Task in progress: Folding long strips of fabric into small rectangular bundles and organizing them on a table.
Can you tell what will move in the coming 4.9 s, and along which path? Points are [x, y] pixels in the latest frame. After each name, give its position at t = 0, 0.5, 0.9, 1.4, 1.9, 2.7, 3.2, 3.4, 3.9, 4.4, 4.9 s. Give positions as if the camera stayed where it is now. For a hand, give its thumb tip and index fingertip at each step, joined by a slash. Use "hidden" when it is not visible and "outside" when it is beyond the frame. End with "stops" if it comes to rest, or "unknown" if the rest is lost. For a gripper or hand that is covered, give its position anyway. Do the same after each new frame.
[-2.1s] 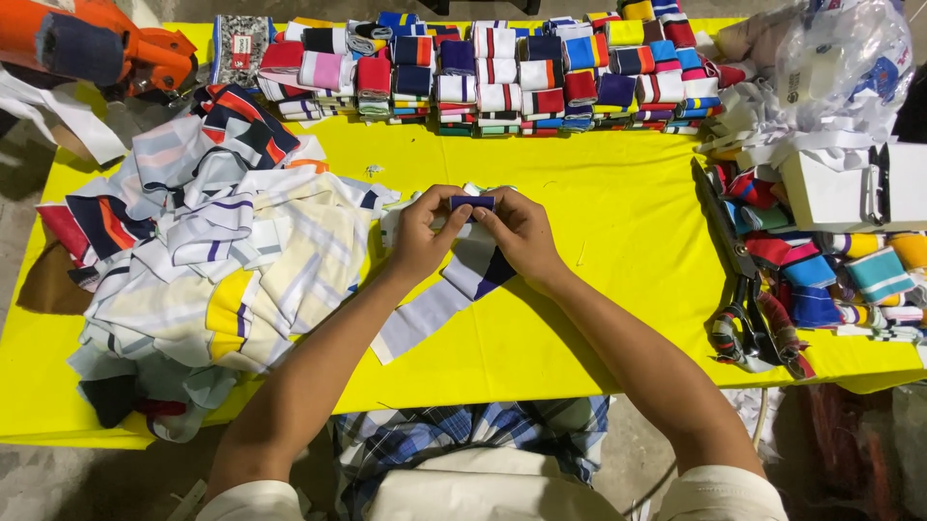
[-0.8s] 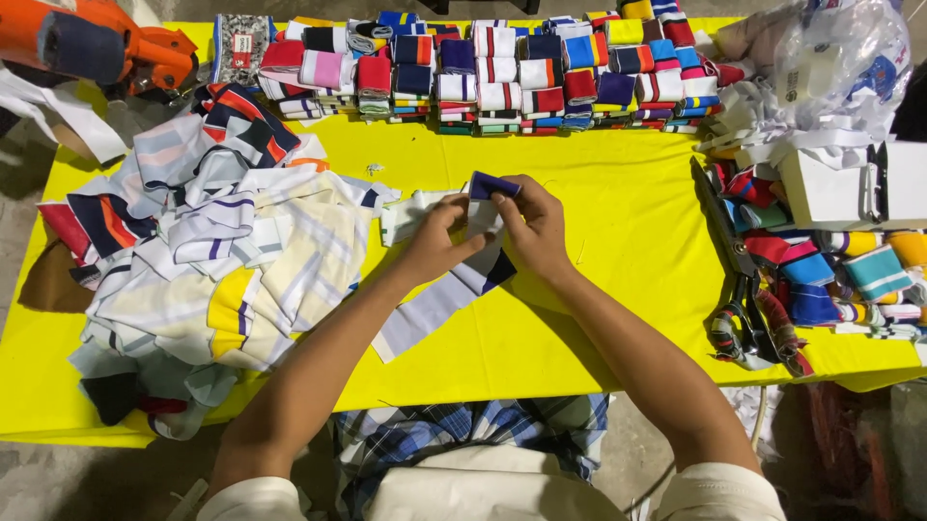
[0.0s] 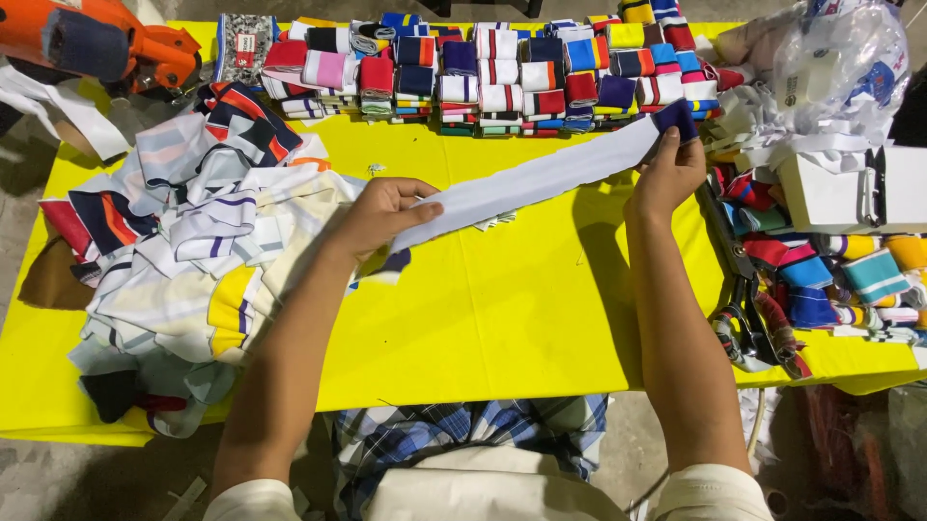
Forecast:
purple and white fabric strip: [529, 184] [525, 242] [481, 245] stops
left hand: [442, 208]/[446, 200] [412, 206]/[426, 193] [475, 222]/[472, 199] [465, 213]/[466, 204] [461, 213]/[467, 200] [462, 207]/[463, 195] [459, 211]/[468, 178] [464, 215]/[471, 179] [454, 213]/[466, 208] [452, 206]/[460, 201] [449, 206]/[462, 207]
right hand: [673, 130]/[665, 133] [551, 150]/[547, 157] [478, 211]/[471, 211] [480, 214]/[472, 202] [484, 211]/[474, 199] [485, 206]/[476, 181] [481, 215]/[473, 206] [479, 217]/[466, 211] [480, 219]/[462, 212] [485, 215]/[475, 204] [505, 210]/[478, 199]

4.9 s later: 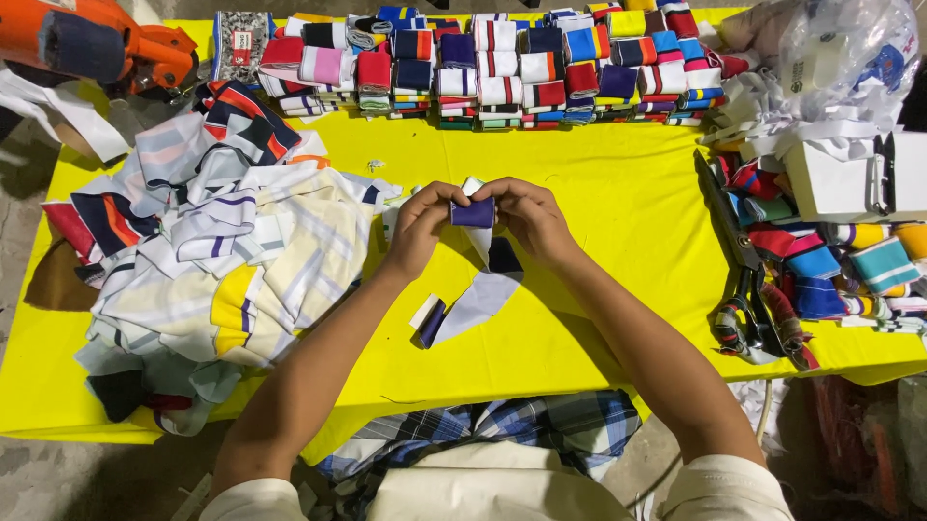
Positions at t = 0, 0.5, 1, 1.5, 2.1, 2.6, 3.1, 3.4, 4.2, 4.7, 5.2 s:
purple and white fabric strip: [479, 236] [471, 234] [467, 233] [407, 198] [430, 197] [472, 217] [473, 213] [470, 211] [501, 205] [481, 238] [473, 236]
left hand: [447, 203]/[460, 203] [450, 200]/[456, 197] [449, 192]/[452, 186] [314, 152]/[308, 150] [399, 181]/[394, 169] [453, 204]/[461, 194] [465, 207]/[471, 206] [458, 205]/[465, 198] [475, 237]/[478, 219] [472, 228]/[466, 185] [450, 215]/[454, 195]
right hand: [503, 205]/[477, 195] [477, 217]/[481, 159] [456, 250]/[446, 239] [469, 258]/[458, 269] [491, 195]/[494, 164] [487, 207]/[478, 191] [490, 206]/[486, 177] [471, 220]/[477, 163] [575, 144]/[575, 135] [486, 204]/[483, 191] [498, 208]/[480, 190]

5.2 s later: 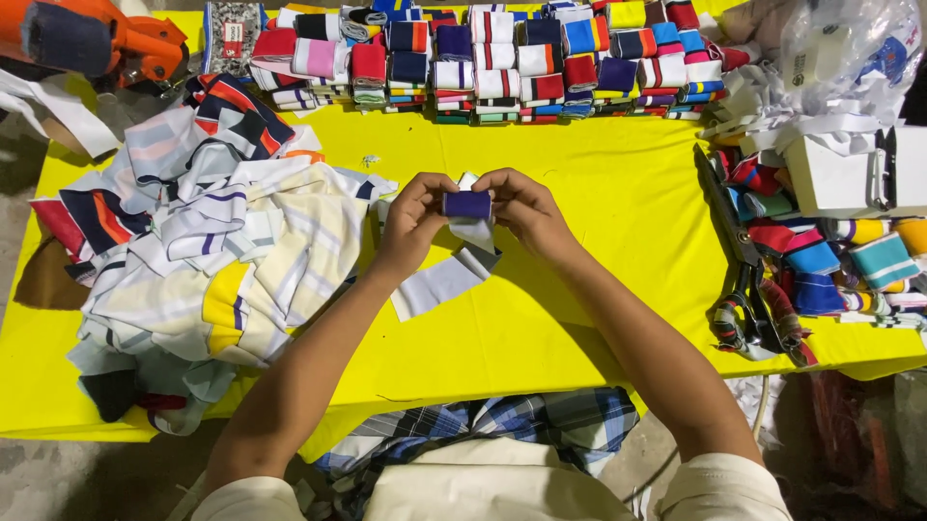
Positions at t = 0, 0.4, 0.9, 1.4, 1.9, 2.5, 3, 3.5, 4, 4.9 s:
left hand: [448, 210]/[452, 190] [453, 202]/[461, 183] [459, 212]/[466, 210] [453, 203]/[457, 201] [460, 208]/[458, 196] [467, 210]/[469, 200] [448, 202]/[454, 207] [451, 206]/[460, 207] [453, 208]/[457, 204] [453, 207]/[454, 192]
right hand: [496, 203]/[478, 185] [480, 212]/[475, 185] [475, 211]/[459, 199] [473, 215]/[463, 204] [484, 204]/[475, 190] [480, 210]/[478, 187] [463, 225]/[458, 210] [466, 220]/[458, 215] [470, 213]/[462, 209] [476, 211]/[469, 196]

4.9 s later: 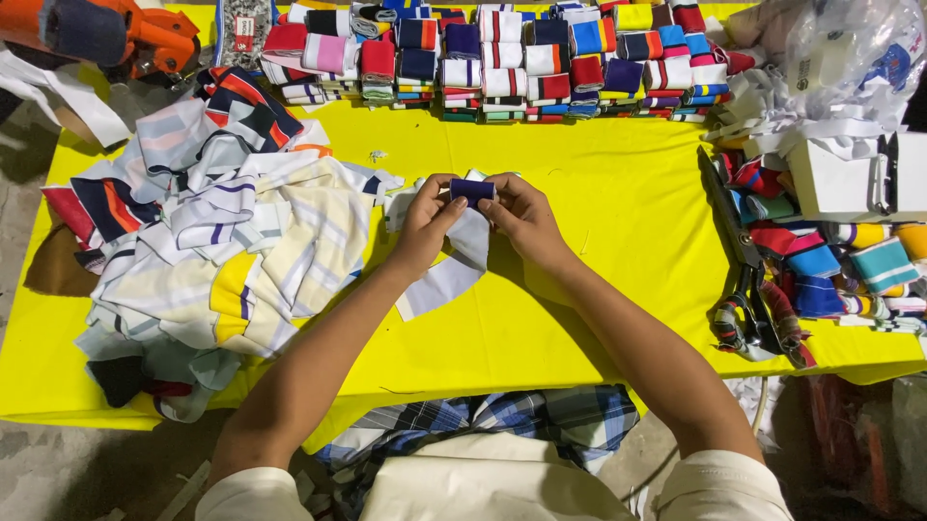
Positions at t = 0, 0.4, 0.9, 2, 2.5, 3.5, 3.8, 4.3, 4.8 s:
purple and white fabric strip: [468, 229] [469, 236] [457, 232] [419, 220] [463, 221] [467, 220] [472, 224] [466, 220] [468, 212]
left hand: [460, 202]/[460, 188] [441, 193]/[457, 189] [450, 192]/[460, 197] [360, 156]/[357, 151] [454, 195]/[457, 186] [459, 198]/[463, 190] [452, 196]/[469, 191] [460, 200]/[463, 195] [469, 208]/[466, 189]
right hand: [482, 206]/[476, 191] [499, 200]/[482, 186] [481, 205]/[477, 165] [452, 252]/[440, 242] [477, 213]/[469, 193] [483, 207]/[473, 191] [500, 195]/[484, 184] [477, 212]/[474, 191] [486, 204]/[479, 189]

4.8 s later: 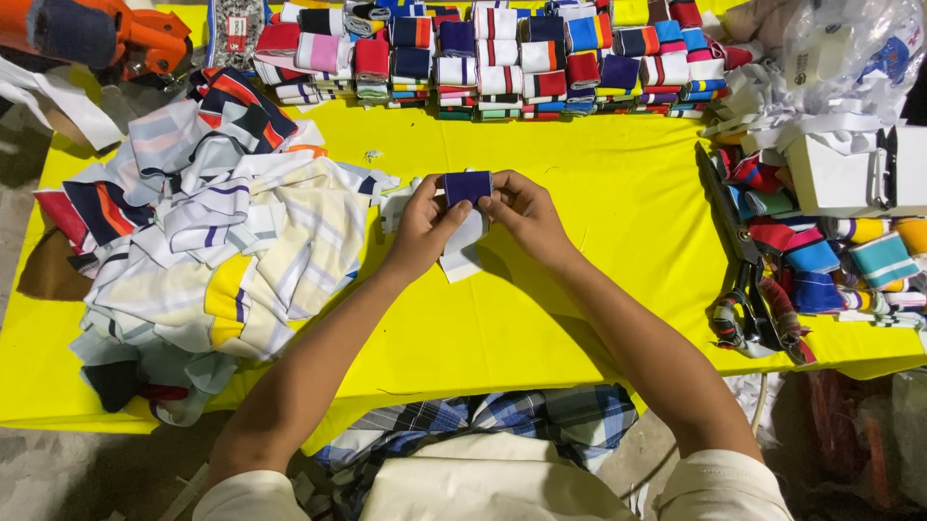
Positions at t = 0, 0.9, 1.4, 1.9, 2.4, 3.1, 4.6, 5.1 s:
left hand: [465, 206]/[462, 188] [459, 197]/[465, 196] [460, 200]/[466, 196] [453, 197]/[456, 192] [466, 210]/[468, 200] [443, 192]/[446, 187] [449, 201]/[456, 188] [461, 198]/[463, 196]
right hand: [483, 203]/[475, 187] [480, 209]/[472, 184] [463, 228]/[474, 161] [460, 228]/[465, 166] [469, 221]/[466, 163] [457, 235]/[450, 192] [494, 199]/[479, 181] [483, 203]/[478, 177]

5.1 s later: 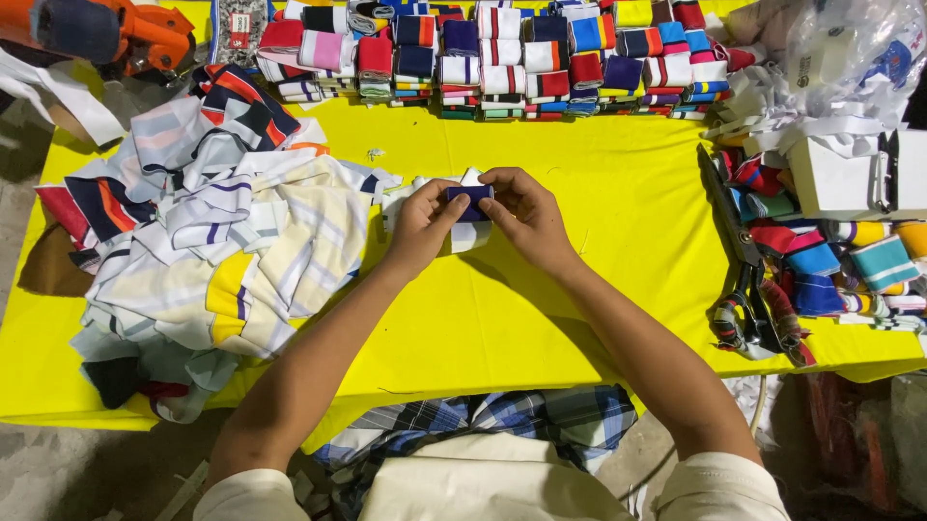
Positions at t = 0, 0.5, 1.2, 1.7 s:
left hand: [463, 198]/[465, 196] [454, 196]/[454, 187] [462, 196]/[450, 178] [466, 204]/[463, 194]
right hand: [485, 203]/[480, 177] [479, 206]/[470, 195] [477, 204]/[469, 187] [481, 204]/[475, 189]

